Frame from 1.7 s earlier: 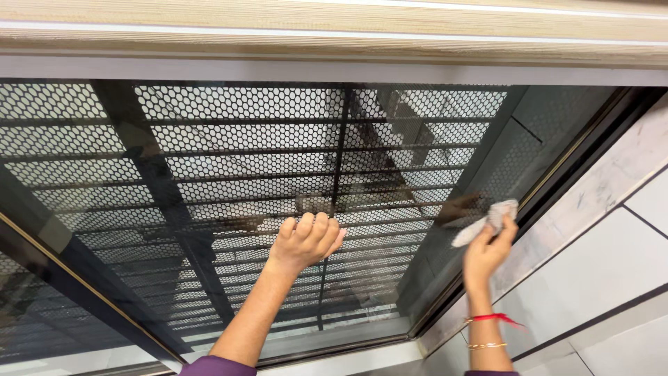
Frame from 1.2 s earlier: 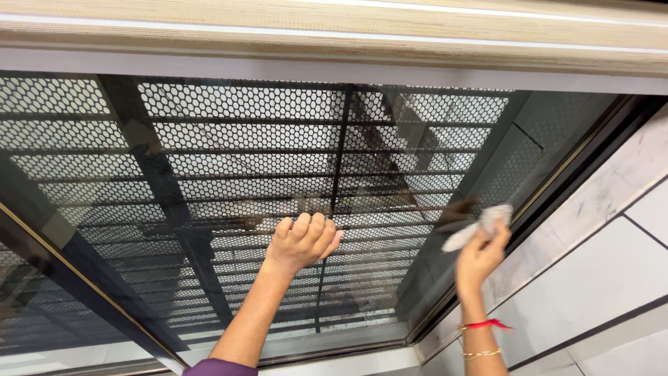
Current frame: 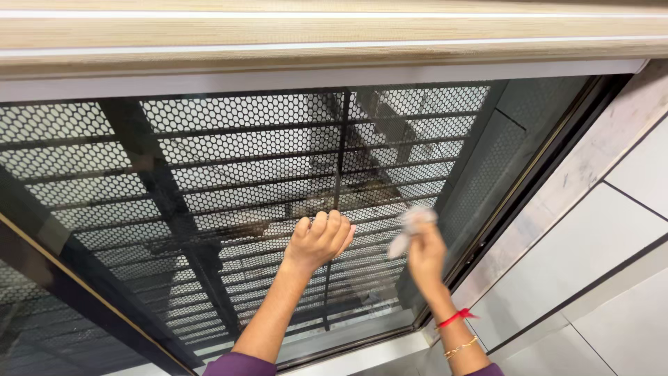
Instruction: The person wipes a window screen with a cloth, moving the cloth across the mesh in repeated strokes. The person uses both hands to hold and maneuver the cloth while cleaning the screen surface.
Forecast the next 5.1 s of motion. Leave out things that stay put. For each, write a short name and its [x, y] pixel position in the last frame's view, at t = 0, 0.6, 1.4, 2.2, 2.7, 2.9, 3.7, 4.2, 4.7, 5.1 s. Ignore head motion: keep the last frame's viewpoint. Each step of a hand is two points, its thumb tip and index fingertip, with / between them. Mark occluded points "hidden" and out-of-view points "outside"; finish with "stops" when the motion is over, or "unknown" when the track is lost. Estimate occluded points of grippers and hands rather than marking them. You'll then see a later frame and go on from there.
small light grey cloth: [414, 225] [395, 227] [410, 205] [379, 232] [377, 230] [380, 210] [338, 236] [345, 228] [304, 218] [226, 236]
left hand: [354, 226]/[341, 219] [286, 277]/[259, 242] [276, 286]/[251, 249] [272, 286]/[248, 250] [273, 285]/[250, 250] [273, 286]/[250, 250] [279, 335]/[256, 309] [345, 304]/[329, 275] [295, 234]/[296, 219] [246, 258]/[244, 231]
right hand: [418, 236]/[417, 218] [406, 236]/[401, 220] [414, 209]/[424, 193] [390, 238]/[380, 222] [384, 229]/[374, 219] [378, 221]/[374, 205] [345, 246]/[334, 237] [341, 257]/[352, 219] [351, 280]/[378, 239] [334, 291]/[367, 244]

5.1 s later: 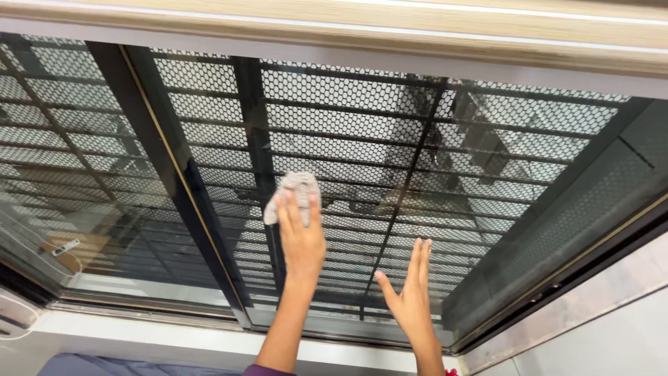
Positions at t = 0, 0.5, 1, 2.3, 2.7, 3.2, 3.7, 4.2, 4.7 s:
small light grey cloth: [295, 194] [218, 187] [217, 202] [234, 192] [239, 191] [264, 200] [305, 195] [400, 285] [384, 285]
left hand: [307, 219]/[311, 193] [238, 219]/[229, 190] [241, 224]/[229, 202] [265, 213]/[248, 190] [276, 208]/[252, 193] [288, 214]/[277, 203] [316, 218]/[321, 199] [382, 285]/[386, 272] [379, 305]/[360, 265]
right hand: [377, 273]/[422, 240] [365, 277]/[411, 240] [362, 276]/[405, 241] [373, 277]/[403, 242] [374, 279]/[398, 245] [375, 282]/[394, 247] [382, 282]/[396, 254] [407, 284]/[423, 266] [400, 284]/[405, 271]

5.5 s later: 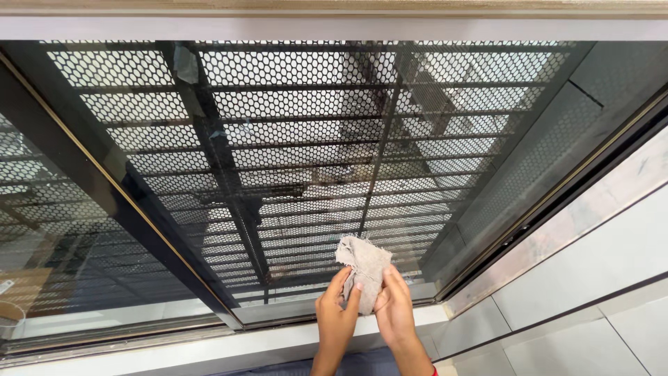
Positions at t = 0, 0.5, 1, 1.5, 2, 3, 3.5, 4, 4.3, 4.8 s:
small light grey cloth: [363, 267] [365, 274] [348, 281] [347, 289] [346, 285] [439, 228] [459, 187] [493, 181] [414, 192] [455, 191]
left hand: [358, 285]/[350, 267] [346, 285]/[336, 262] [349, 290]/[342, 269] [346, 292]/[344, 275] [344, 289]/[339, 270] [329, 276]/[321, 264] [329, 263]/[321, 254] [365, 212]/[372, 191] [364, 209]/[365, 185] [364, 209]/[361, 184]
right hand: [388, 272]/[377, 258] [380, 277]/[383, 260] [370, 291]/[369, 280] [375, 288]/[376, 285] [374, 293]/[379, 289] [437, 235]/[451, 230] [441, 192]/[464, 182] [481, 185]/[490, 179] [413, 206]/[412, 194] [453, 195]/[458, 185]

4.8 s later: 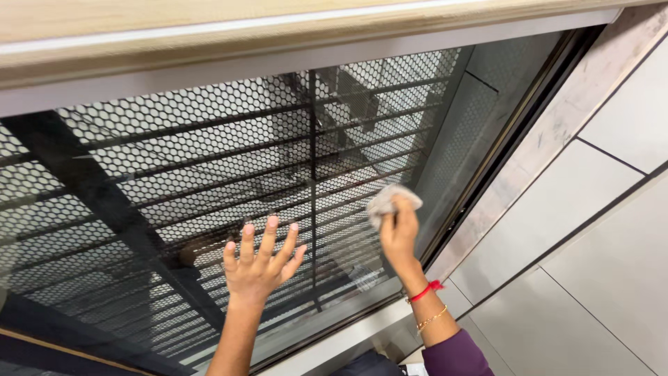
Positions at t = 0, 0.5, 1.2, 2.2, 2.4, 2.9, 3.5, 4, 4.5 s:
small light grey cloth: [391, 203] [430, 204] [473, 174] [410, 195] [404, 206] [406, 213] [424, 190] [411, 193] [351, 213]
right hand: [390, 207]/[392, 197] [435, 205]/[437, 192] [477, 175]/[490, 159] [401, 200]/[403, 194] [399, 214]/[398, 209] [408, 219]/[402, 208] [427, 188]/[422, 177] [417, 187]/[419, 182] [365, 218]/[352, 209]

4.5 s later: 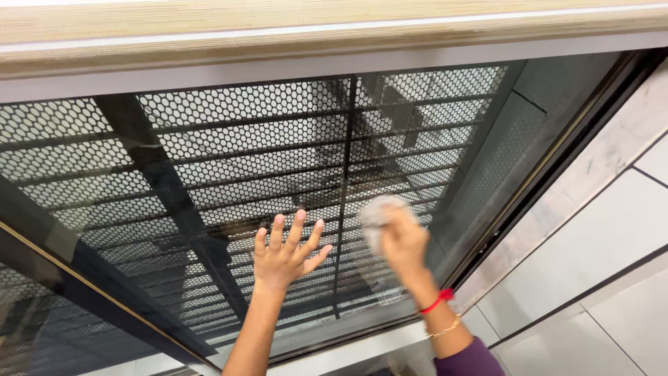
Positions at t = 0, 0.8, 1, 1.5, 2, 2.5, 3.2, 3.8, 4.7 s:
small light grey cloth: [380, 218] [480, 200] [480, 198] [476, 197] [406, 213] [373, 221] [403, 216] [449, 203] [467, 207]
right hand: [392, 226]/[380, 215] [485, 197]/[494, 187] [482, 196]/[497, 185] [474, 194]/[478, 185] [413, 215]/[402, 206] [376, 231]/[366, 222] [396, 228]/[394, 218] [444, 212]/[446, 197] [462, 221]/[463, 203]

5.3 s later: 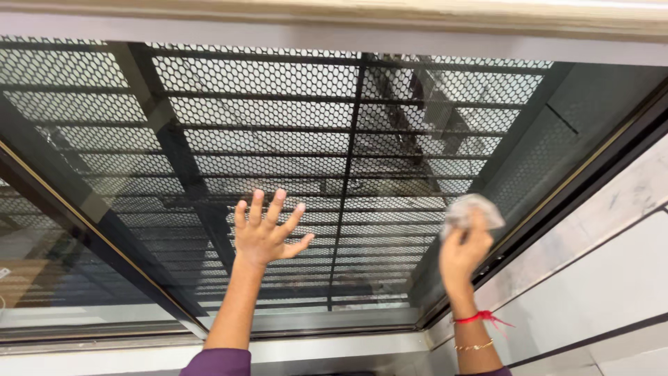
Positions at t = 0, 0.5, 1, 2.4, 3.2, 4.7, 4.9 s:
small light grey cloth: [472, 213] [453, 211] [449, 212] [392, 203] [334, 223] [310, 204] [321, 193]
left hand: [314, 230]/[304, 202] [314, 230]/[307, 203] [316, 234]/[308, 205] [304, 247]/[286, 218] [300, 255]/[283, 237] [247, 261]/[233, 250] [252, 262]/[238, 245]
right hand: [461, 221]/[469, 203] [446, 220]/[447, 216] [444, 224]/[447, 206] [385, 219]/[377, 203] [332, 236]/[321, 220] [308, 221]/[299, 208] [318, 205]/[313, 190]

